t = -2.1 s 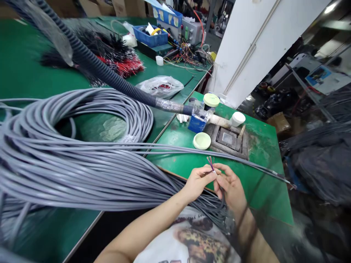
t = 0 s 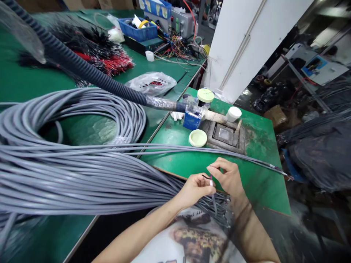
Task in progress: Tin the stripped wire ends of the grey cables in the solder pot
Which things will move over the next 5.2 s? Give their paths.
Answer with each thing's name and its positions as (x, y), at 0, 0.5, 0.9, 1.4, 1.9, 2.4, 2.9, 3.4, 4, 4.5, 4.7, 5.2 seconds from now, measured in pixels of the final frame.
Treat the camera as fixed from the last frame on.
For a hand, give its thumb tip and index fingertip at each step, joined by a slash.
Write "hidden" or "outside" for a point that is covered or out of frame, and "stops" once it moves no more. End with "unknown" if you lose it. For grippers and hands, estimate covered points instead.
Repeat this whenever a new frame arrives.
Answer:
grey cable with stripped wire ends: (212, 184) (205, 176) (207, 181) (202, 176) (206, 176) (208, 178) (206, 176) (202, 173) (206, 177) (204, 172) (202, 171) (198, 162)
left hand: (218, 191)/(213, 187) (209, 178)/(207, 178) (210, 184)/(211, 183) (204, 178)/(205, 177) (211, 178)/(203, 180) (213, 179)/(205, 181) (211, 179)/(205, 179) (205, 174)/(204, 173) (213, 182)/(205, 180) (208, 174)/(202, 173) (207, 173)/(204, 172) (201, 161)/(202, 163)
right hand: (208, 166)/(209, 173) (215, 163)/(212, 164) (204, 167)/(203, 166) (208, 164)/(207, 164) (208, 169)/(207, 170) (206, 167)/(207, 169) (207, 166)/(208, 169) (217, 166)/(215, 165) (206, 162)/(207, 168) (208, 168)/(205, 167) (213, 169)/(208, 165) (209, 179)/(199, 176)

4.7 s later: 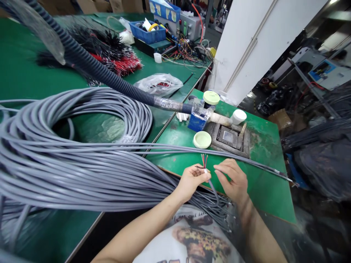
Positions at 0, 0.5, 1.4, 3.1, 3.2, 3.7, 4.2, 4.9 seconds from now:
grey cable with stripped wire ends: (206, 173) (203, 165) (212, 129) (241, 130) (245, 131) (224, 175) (228, 187) (227, 187)
left hand: (211, 175)/(208, 175) (206, 163)/(206, 166) (181, 163)/(183, 162) (183, 162)/(183, 160) (186, 162)/(186, 161) (225, 175)/(228, 175) (229, 186)/(229, 186) (225, 175)/(220, 175)
right hand: (218, 172)/(213, 168) (213, 182)/(203, 178) (213, 129)/(211, 128) (242, 129)/(241, 130) (245, 132)/(244, 132) (234, 195)/(231, 185) (227, 192)/(226, 193) (223, 191)/(223, 187)

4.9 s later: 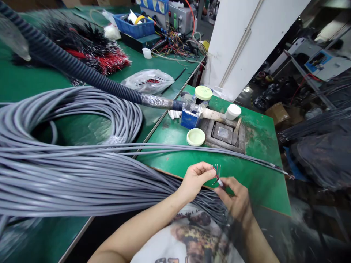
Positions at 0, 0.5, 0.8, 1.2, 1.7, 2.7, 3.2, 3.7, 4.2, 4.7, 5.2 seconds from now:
grey cable with stripped wire ends: (220, 183) (225, 180) (227, 181) (228, 179) (227, 179) (227, 176) (244, 142) (239, 139) (239, 139) (245, 148) (236, 166)
left hand: (217, 172)/(213, 172) (216, 173)/(214, 175) (217, 173)/(215, 175) (216, 173)/(215, 175) (216, 172)/(215, 174) (218, 174)/(219, 175) (209, 174)/(212, 172) (208, 173)/(211, 172) (208, 174)/(210, 172) (208, 174)/(210, 172) (214, 170)/(215, 169)
right hand: (216, 188)/(217, 184) (220, 174)/(219, 176) (217, 175)/(220, 177) (219, 173)/(219, 177) (216, 173)/(219, 176) (224, 165)/(222, 169) (235, 138)/(238, 142) (230, 136)/(230, 136) (230, 138)/(230, 138) (236, 145)/(237, 149) (227, 160)/(227, 164)

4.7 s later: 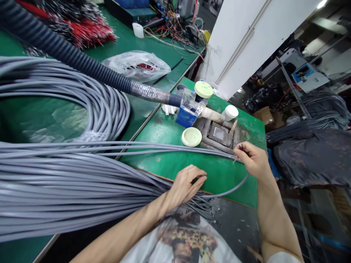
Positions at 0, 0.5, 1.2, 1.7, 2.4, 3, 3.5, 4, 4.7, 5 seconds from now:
grey cable with stripped wire ends: (245, 155) (236, 173) (233, 185) (231, 180) (233, 180) (227, 181) (225, 180) (235, 154) (233, 141) (233, 142)
left hand: (204, 178)/(206, 176) (213, 177)/(212, 174) (216, 175)/(214, 178) (217, 183)/(215, 184) (196, 161)/(193, 162) (216, 177)/(211, 178) (213, 173)/(208, 175) (214, 178)/(212, 177) (207, 176)/(208, 175) (207, 175)/(208, 175)
right hand: (236, 150)/(236, 154) (227, 167)/(226, 170) (217, 182)/(223, 184) (220, 175)/(222, 180) (223, 175)/(225, 181) (216, 176)/(216, 182) (215, 175)/(216, 179) (227, 148)/(225, 153) (225, 138)/(226, 140) (225, 139)/(225, 140)

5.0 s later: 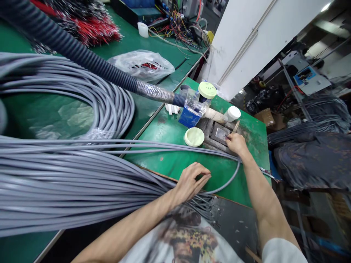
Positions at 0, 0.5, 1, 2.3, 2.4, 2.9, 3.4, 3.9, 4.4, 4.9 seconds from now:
grey cable with stripped wire ends: (235, 142) (241, 148) (241, 155) (262, 217) (260, 227) (241, 210) (230, 184) (222, 185) (219, 188) (221, 190)
left hand: (210, 176)/(211, 175) (210, 175)/(210, 176) (210, 176)/(210, 176) (225, 187)/(227, 184) (224, 176)/(226, 172) (228, 164)/(226, 164) (224, 191)/(221, 191) (222, 175)/(220, 171) (223, 178)/(218, 177) (224, 183)/(220, 181)
right hand: (227, 140)/(227, 141) (232, 144)/(236, 149) (231, 152)/(229, 149) (262, 202)/(256, 190) (268, 215)/(264, 205) (247, 193)/(236, 184) (229, 200)/(220, 194) (219, 198)/(211, 193) (217, 199)/(210, 195) (219, 198)/(212, 199)

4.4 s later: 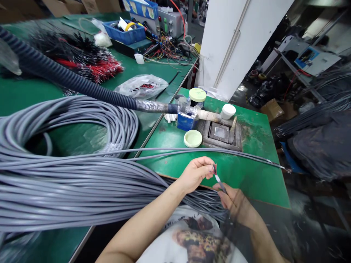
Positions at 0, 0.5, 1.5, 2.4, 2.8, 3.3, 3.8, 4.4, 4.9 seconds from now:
grey cable with stripped wire ends: (218, 180) (219, 181) (226, 169) (201, 136) (201, 136) (226, 133) (231, 135) (231, 135) (206, 134)
left hand: (216, 168)/(214, 169) (216, 172)/(216, 172) (215, 168)/(213, 168) (208, 173)/(210, 172) stops
right hand: (220, 192)/(214, 190) (220, 190)/(215, 192) (219, 167)/(218, 171) (190, 134)/(193, 139) (191, 135)/(193, 139) (217, 128)/(219, 131) (224, 131)/(224, 134) (222, 130)/(223, 133) (197, 133)/(196, 135)

